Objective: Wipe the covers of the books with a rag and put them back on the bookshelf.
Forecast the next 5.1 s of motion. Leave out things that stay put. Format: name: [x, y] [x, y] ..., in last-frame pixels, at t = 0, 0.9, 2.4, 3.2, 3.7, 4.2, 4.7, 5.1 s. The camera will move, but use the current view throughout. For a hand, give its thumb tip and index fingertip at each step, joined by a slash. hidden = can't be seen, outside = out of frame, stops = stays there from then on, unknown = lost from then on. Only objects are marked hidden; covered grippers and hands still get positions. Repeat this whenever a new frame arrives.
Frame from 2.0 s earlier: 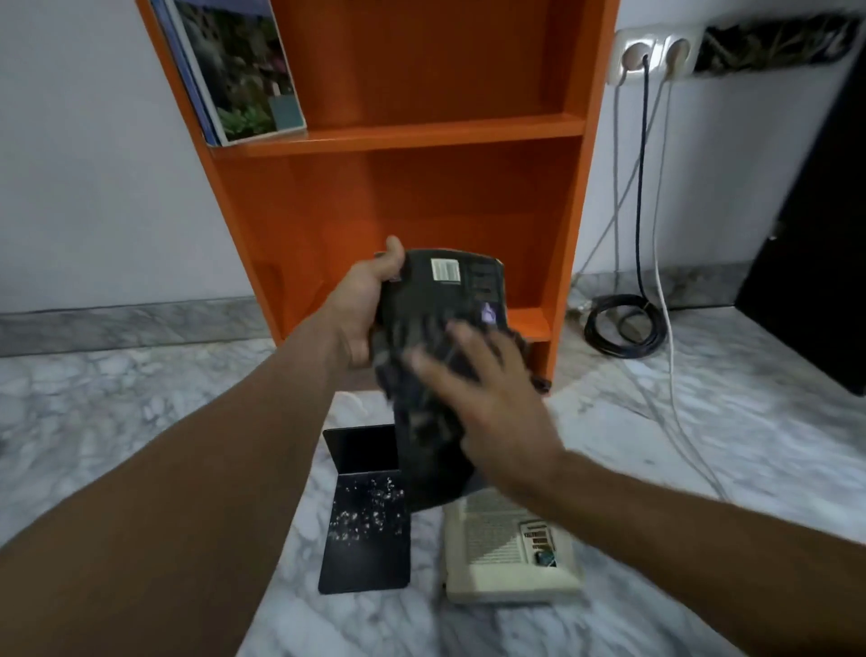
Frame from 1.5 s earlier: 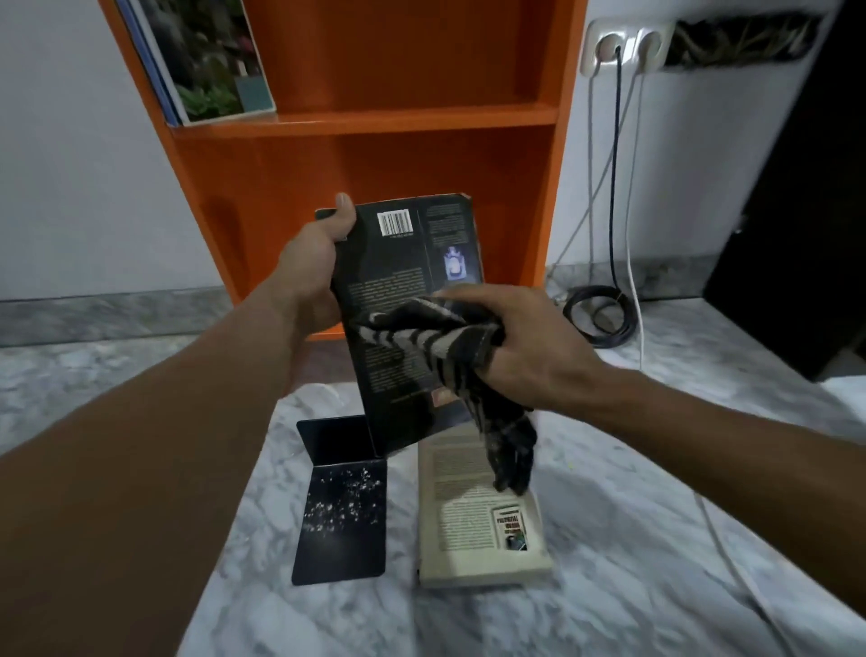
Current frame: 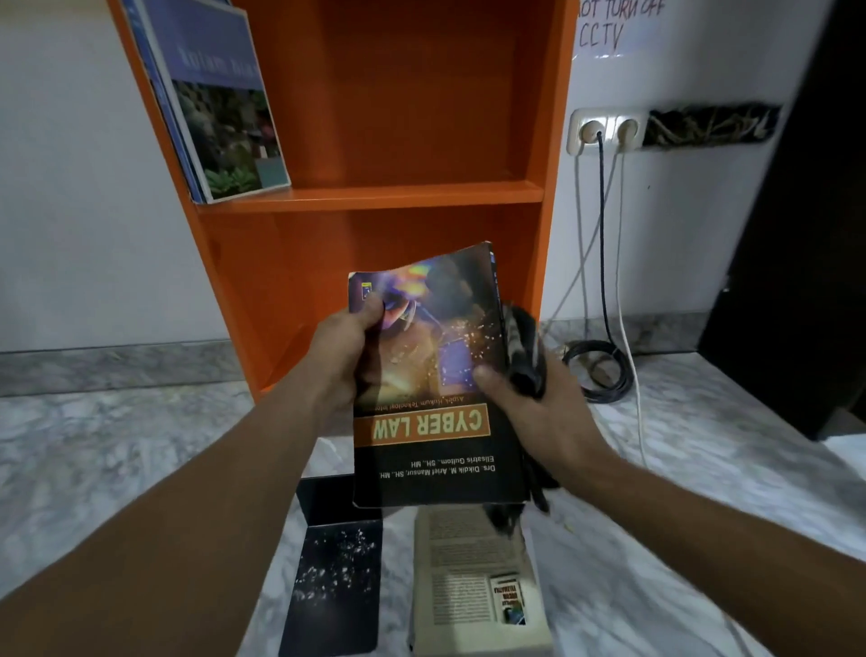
black Cyber Law book: [433, 382] [444, 333] [403, 345] [390, 366] [383, 377] [369, 351] [383, 371] [319, 265]
black and white plaid rag: [525, 379] [466, 560] [420, 527] [476, 570] [492, 568] [490, 551] stops
left hand: [385, 296]/[397, 314] [398, 265]/[421, 273] [338, 244]/[349, 275] unknown
right hand: [473, 367]/[488, 335] [443, 556]/[424, 539] [423, 555]/[389, 530] [452, 555]/[450, 535] [464, 501]/[463, 462] [436, 371]/[435, 351] [397, 300]/[388, 286] [377, 309]/[400, 283]

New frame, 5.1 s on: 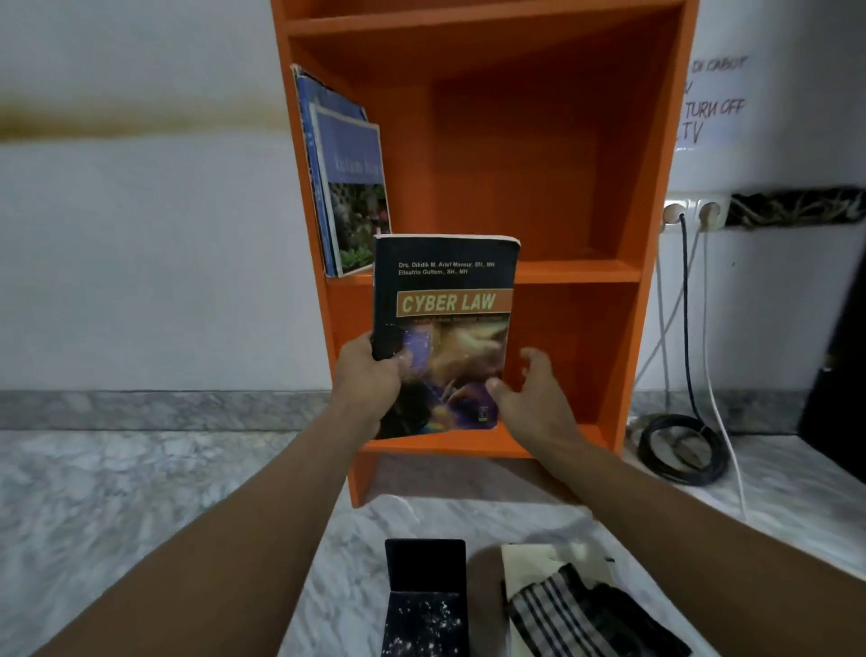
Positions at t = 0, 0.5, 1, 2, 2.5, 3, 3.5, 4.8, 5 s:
black Cyber Law book: [442, 336] [345, 260] [383, 191] [417, 164] [398, 167] [394, 167] [388, 160] hidden hidden
black and white plaid rag: [589, 620] hidden hidden hidden hidden hidden hidden [566, 607] [568, 607]
cream Kompilasi Hukum Telematika book: [552, 576] [552, 576] [552, 576] [552, 576] [552, 576] [552, 576] [552, 576] [552, 576] outside
left hand: [410, 346]/[408, 334] [354, 289]/[353, 277] [355, 246]/[350, 233] [362, 213]/[346, 203] [353, 212]/[336, 201] [351, 217]/[328, 206] [338, 227]/[315, 220] [531, 569]/[512, 570] [533, 550]/[515, 565]
right hand: [489, 378]/[508, 353] [430, 306]/[430, 299] [436, 228]/[430, 218] [401, 232]/[402, 222] [374, 253]/[371, 226] [372, 250]/[367, 232] [390, 256]/[386, 244] [584, 636]/[556, 569] [584, 633]/[556, 575]

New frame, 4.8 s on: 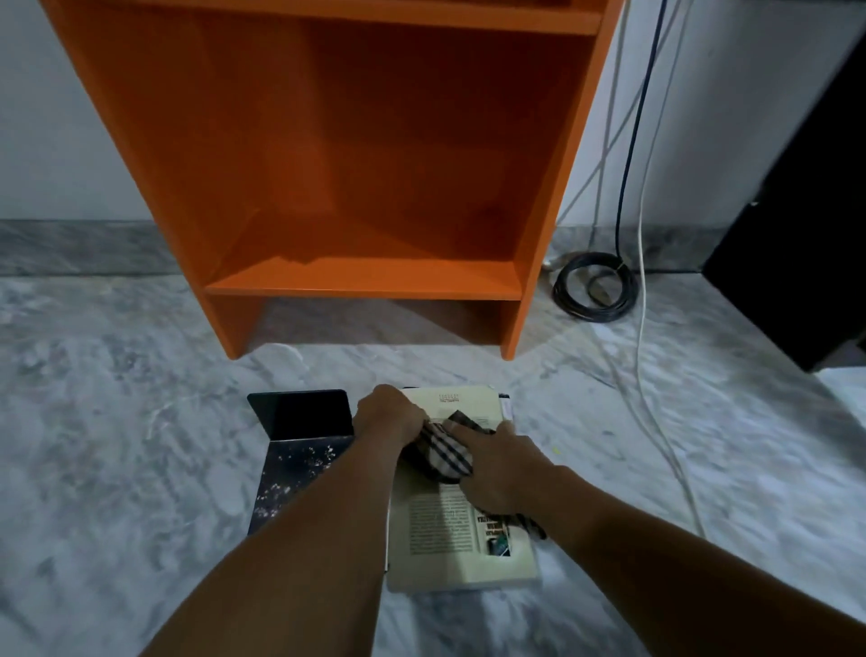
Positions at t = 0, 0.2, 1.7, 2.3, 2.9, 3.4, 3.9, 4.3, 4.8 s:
black and white plaid rag: [451, 454] [453, 453] [409, 469] [423, 600] [472, 271] [624, 242] [577, 303] [449, 587] [408, 543]
cream Kompilasi Hukum Telematika book: [457, 494] [457, 494] [444, 331] [403, 332] [427, 297] [449, 304] [378, 316] [381, 308] [396, 269]
left hand: [422, 416]/[403, 417] [427, 397]/[407, 412] [399, 185]/[416, 247] [362, 148]/[378, 192] [414, 128]/[387, 170] [373, 137]/[418, 210] [286, 136]/[329, 219] [289, 132]/[332, 200] [314, 85]/[363, 146]
right hand: [468, 475]/[448, 415] [468, 473]/[447, 421] [441, 511]/[385, 457] [453, 590]/[393, 586] [440, 324]/[465, 268] [597, 126]/[569, 160] [599, 352]/[555, 248] [488, 569]/[419, 543] [423, 549]/[365, 546]

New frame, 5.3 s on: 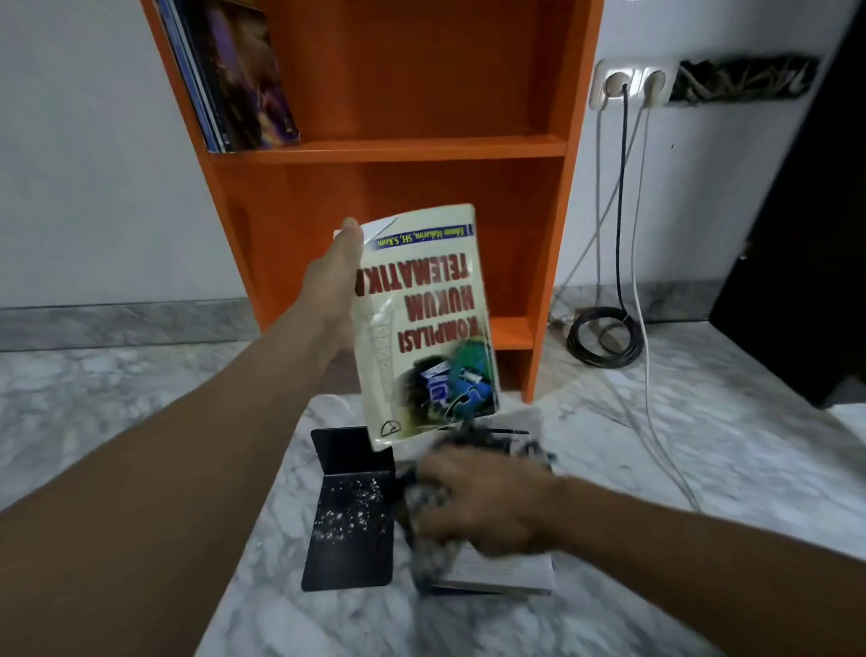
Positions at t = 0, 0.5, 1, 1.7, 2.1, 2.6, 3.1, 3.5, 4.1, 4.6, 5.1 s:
black and white plaid rag: [440, 504] [510, 529] [504, 508] stops
cream Kompilasi Hukum Telematika book: [421, 325] [416, 333] [416, 362] [402, 289] [391, 278] [329, 161] [292, 50] [258, 1] [260, 76] [236, 77] [235, 77]
left hand: [361, 222]/[391, 253] [340, 240]/[375, 274] [345, 279]/[377, 309] [272, 249]/[321, 263] [370, 305]/[344, 239] [255, 130]/[257, 130] [229, 113]/[195, 78] [245, 63]/[207, 30] [269, 114]/[232, 94] [268, 117]/[215, 89] [263, 117]/[212, 94]
right hand: [428, 531]/[402, 523] [490, 507]/[476, 488] [497, 427]/[479, 423] [434, 330]/[442, 314] [387, 218]/[384, 180] [310, 200]/[317, 181] [280, 70]/[297, 66] [282, 28]/[297, 26] [294, 87]/[300, 87] [303, 102]/[298, 99] [304, 111]/[305, 112]

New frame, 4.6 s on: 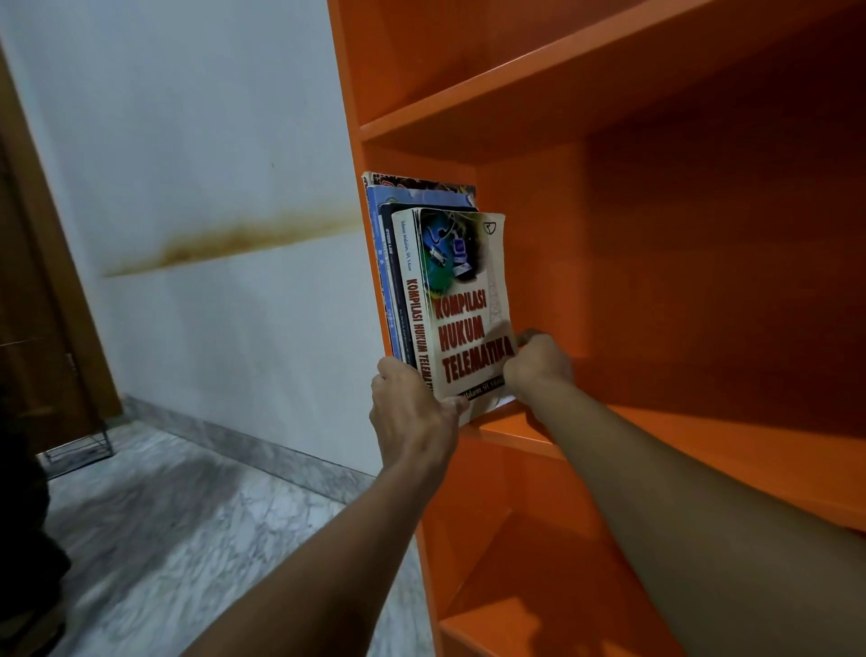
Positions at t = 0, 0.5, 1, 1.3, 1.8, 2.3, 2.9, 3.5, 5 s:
left hand: [463, 388]/[413, 367] [460, 387]/[411, 369] [454, 376]/[405, 372] [429, 376]/[403, 373] [382, 452]/[374, 448] outside outside outside outside
right hand: [514, 351]/[510, 348] [514, 359]/[517, 359] [512, 362]/[513, 364] [516, 366]/[513, 364] [483, 452]/[485, 436] outside outside outside outside

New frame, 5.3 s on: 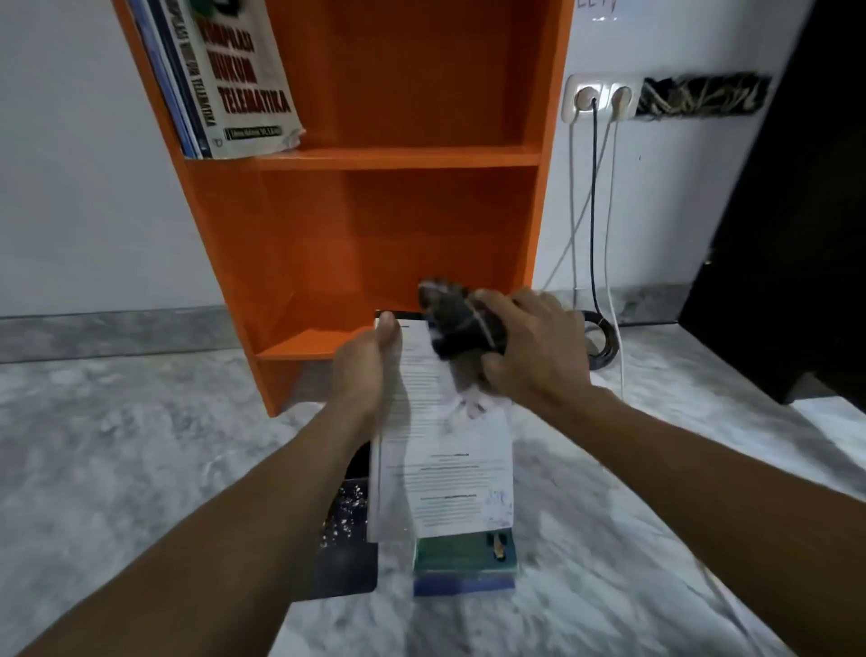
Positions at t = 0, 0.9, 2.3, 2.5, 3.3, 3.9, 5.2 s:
black and white plaid rag: [460, 321] [403, 371] [375, 419] [412, 331] [415, 310] [480, 340] [418, 283]
white Allah book: [441, 427] [415, 408] [403, 398] [421, 388] [397, 252] [400, 349] [381, 342]
left hand: [391, 309]/[408, 336] [372, 280]/[377, 321] [338, 276]/[354, 313] [353, 264]/[370, 308] [371, 209]/[356, 239] [347, 277]/[390, 309] [326, 227]/[340, 269]
right hand: [477, 344]/[470, 290] [430, 390]/[417, 342] [420, 429]/[389, 399] [431, 366]/[411, 316] [403, 369]/[430, 303] [440, 389]/[440, 349] [441, 322]/[428, 259]

